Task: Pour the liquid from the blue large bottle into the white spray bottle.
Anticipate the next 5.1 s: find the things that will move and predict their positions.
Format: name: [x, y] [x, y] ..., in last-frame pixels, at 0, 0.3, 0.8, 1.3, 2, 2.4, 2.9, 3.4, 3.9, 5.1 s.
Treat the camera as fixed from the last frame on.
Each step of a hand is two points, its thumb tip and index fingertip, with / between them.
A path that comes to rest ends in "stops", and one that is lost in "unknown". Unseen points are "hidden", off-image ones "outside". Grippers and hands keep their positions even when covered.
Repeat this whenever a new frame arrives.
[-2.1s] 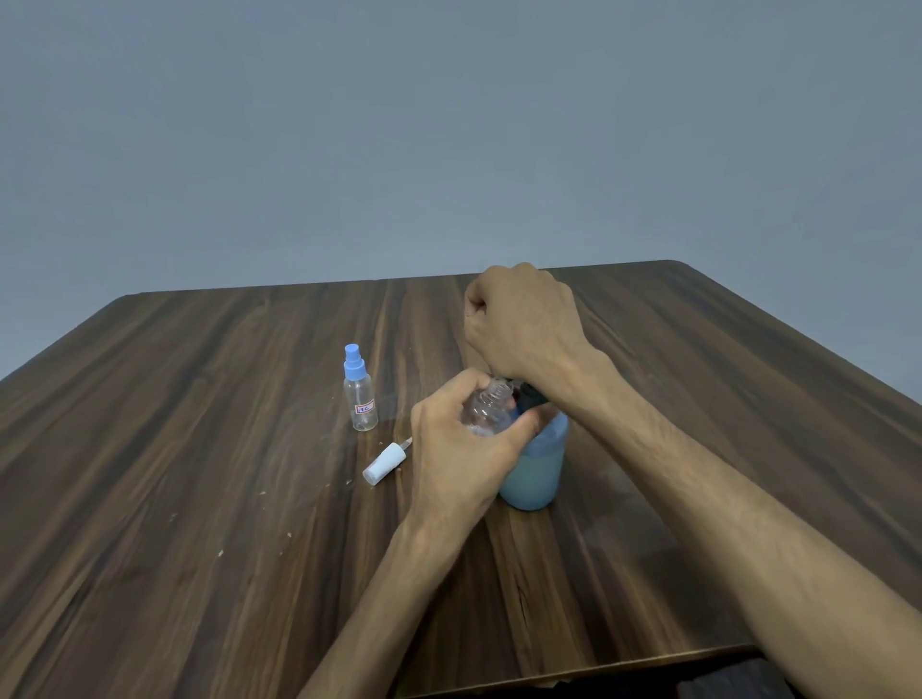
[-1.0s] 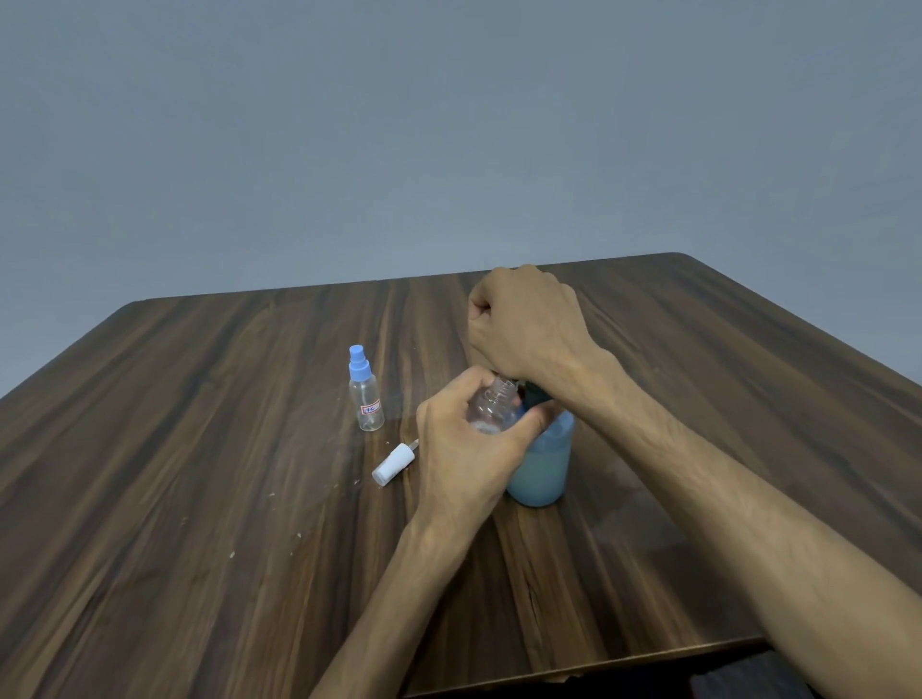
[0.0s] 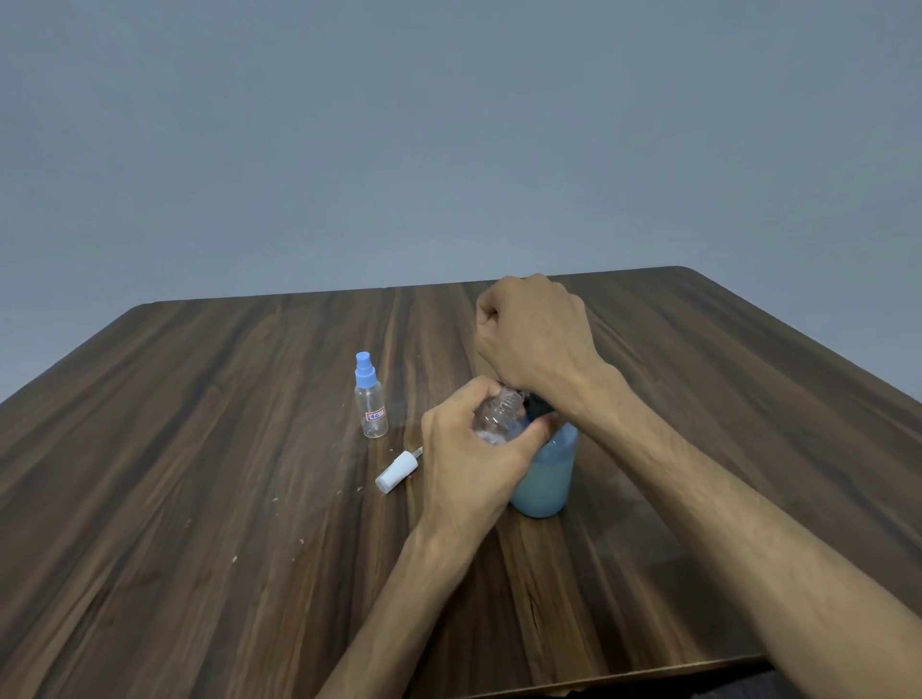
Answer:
right hand: [504, 323]/[502, 337] [502, 313]/[498, 333] [500, 319]/[489, 334] [497, 309]/[484, 327] [503, 312]/[481, 327] [501, 322]/[482, 336] [504, 301]/[485, 316] [498, 318]/[485, 336] [505, 307]/[490, 320] [505, 322]/[506, 342]

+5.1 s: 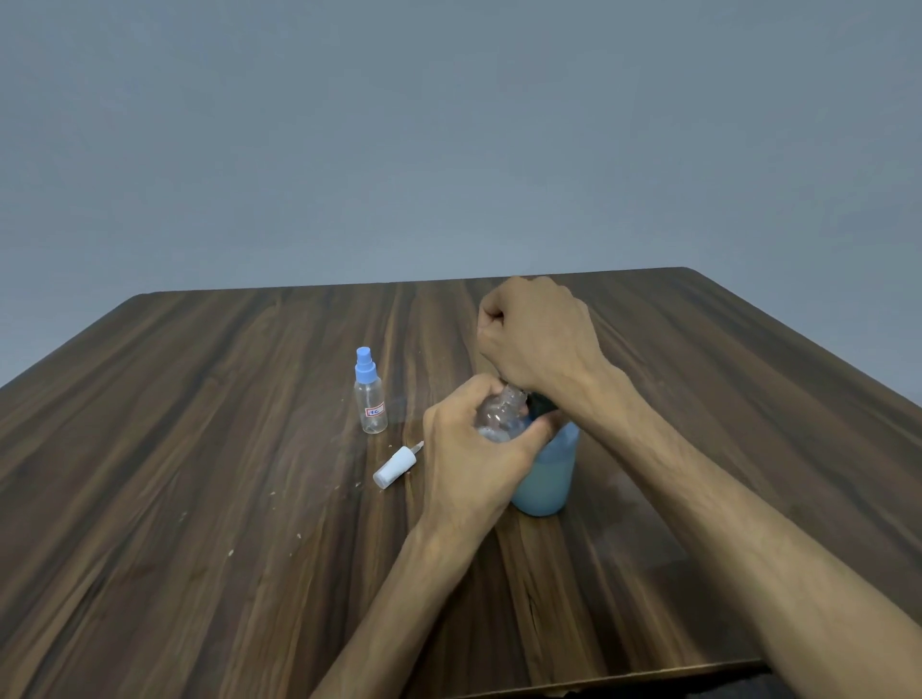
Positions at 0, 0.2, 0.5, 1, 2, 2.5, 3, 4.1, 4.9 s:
right hand: [507, 322]/[508, 342] [513, 308]/[501, 323] [511, 318]/[501, 330] [511, 323]/[499, 339] [511, 297]/[512, 311] [511, 307]/[511, 321] [511, 315]/[508, 328] [510, 301]/[496, 313] [511, 308]/[498, 320]

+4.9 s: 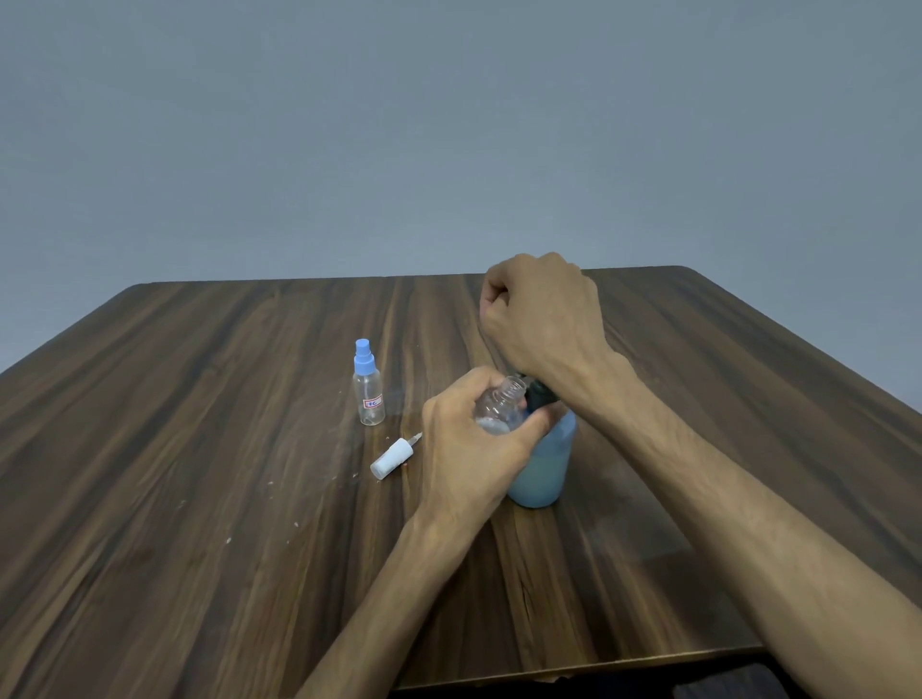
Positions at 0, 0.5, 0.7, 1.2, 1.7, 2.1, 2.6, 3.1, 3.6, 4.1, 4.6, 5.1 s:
right hand: [511, 300]/[497, 313] [508, 306]/[495, 319] [511, 297]/[495, 307] [508, 306]/[494, 319] [509, 301]/[493, 314] [505, 313]/[492, 328] [513, 303]/[497, 320] [511, 319]/[493, 333] [511, 303]/[494, 319] [513, 317]/[492, 331] [511, 311]/[493, 326] [504, 289]/[489, 307]

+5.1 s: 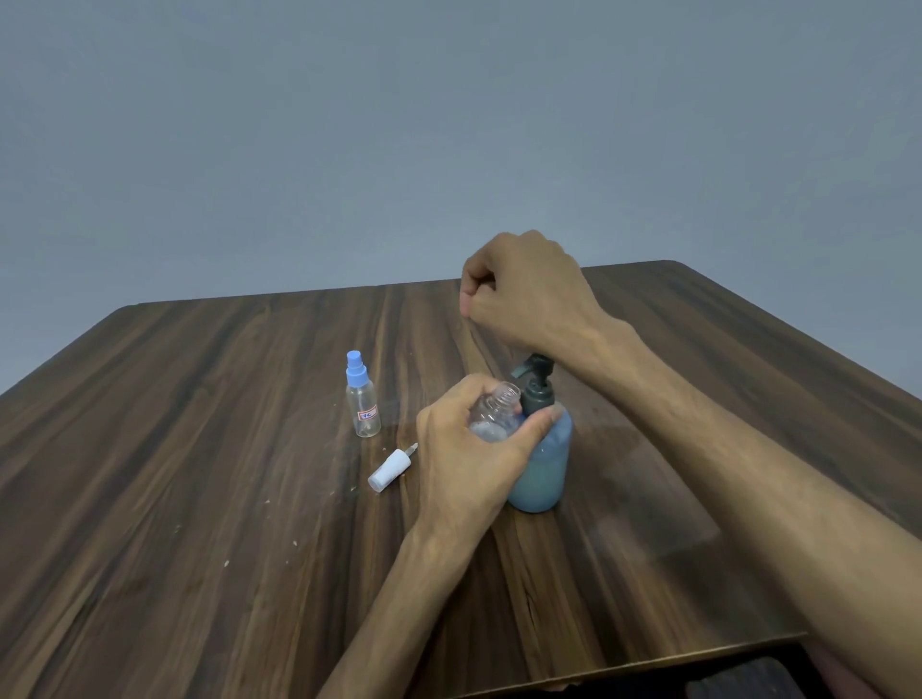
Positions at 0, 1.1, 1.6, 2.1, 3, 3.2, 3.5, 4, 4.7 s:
right hand: [492, 295]/[479, 313] [499, 325]/[495, 341] [502, 313]/[495, 325] [500, 329]/[495, 346] [505, 321]/[498, 334] [505, 314]/[497, 327] [503, 317]/[499, 328] [504, 330]/[497, 339] [506, 316]/[493, 328]

